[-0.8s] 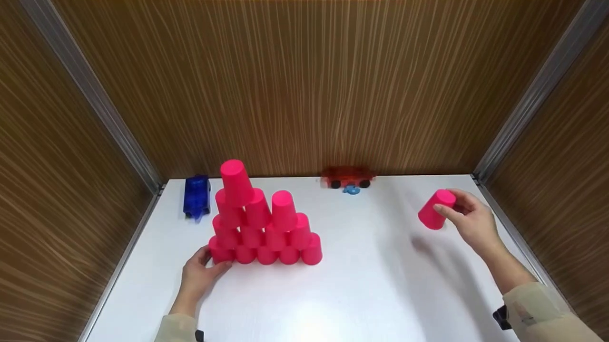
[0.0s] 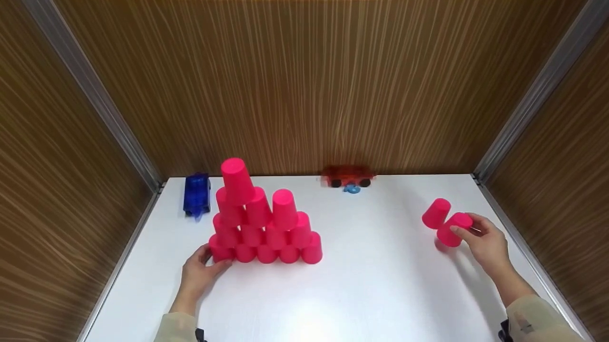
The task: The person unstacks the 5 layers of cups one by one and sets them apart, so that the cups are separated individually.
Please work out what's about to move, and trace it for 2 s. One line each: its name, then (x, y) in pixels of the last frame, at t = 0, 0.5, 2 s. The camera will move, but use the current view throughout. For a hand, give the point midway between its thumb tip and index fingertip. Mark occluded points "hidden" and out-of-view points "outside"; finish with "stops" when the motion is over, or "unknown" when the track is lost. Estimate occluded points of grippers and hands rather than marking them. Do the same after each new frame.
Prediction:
right hand: (463, 218) (461, 221) (463, 198)

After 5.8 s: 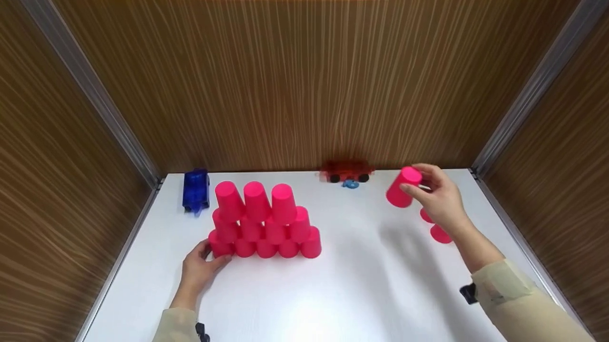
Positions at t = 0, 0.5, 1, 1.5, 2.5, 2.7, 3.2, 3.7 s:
pink plastic cup: (402, 187) (427, 213) (441, 228) (450, 235) (456, 246) stops
right hand: (411, 174) (436, 200) (452, 214) (460, 221) (465, 231) (464, 233) (466, 234) (454, 191)

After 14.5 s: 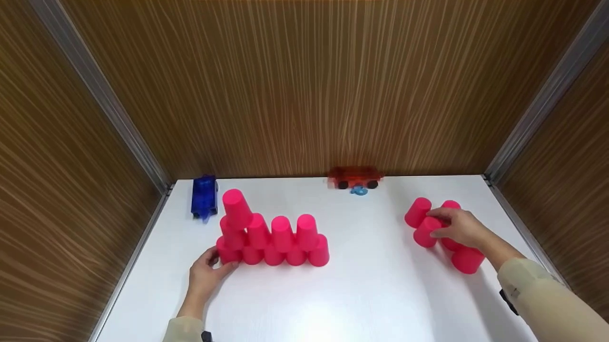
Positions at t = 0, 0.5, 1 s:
right hand: (433, 221) (434, 212) (385, 186)

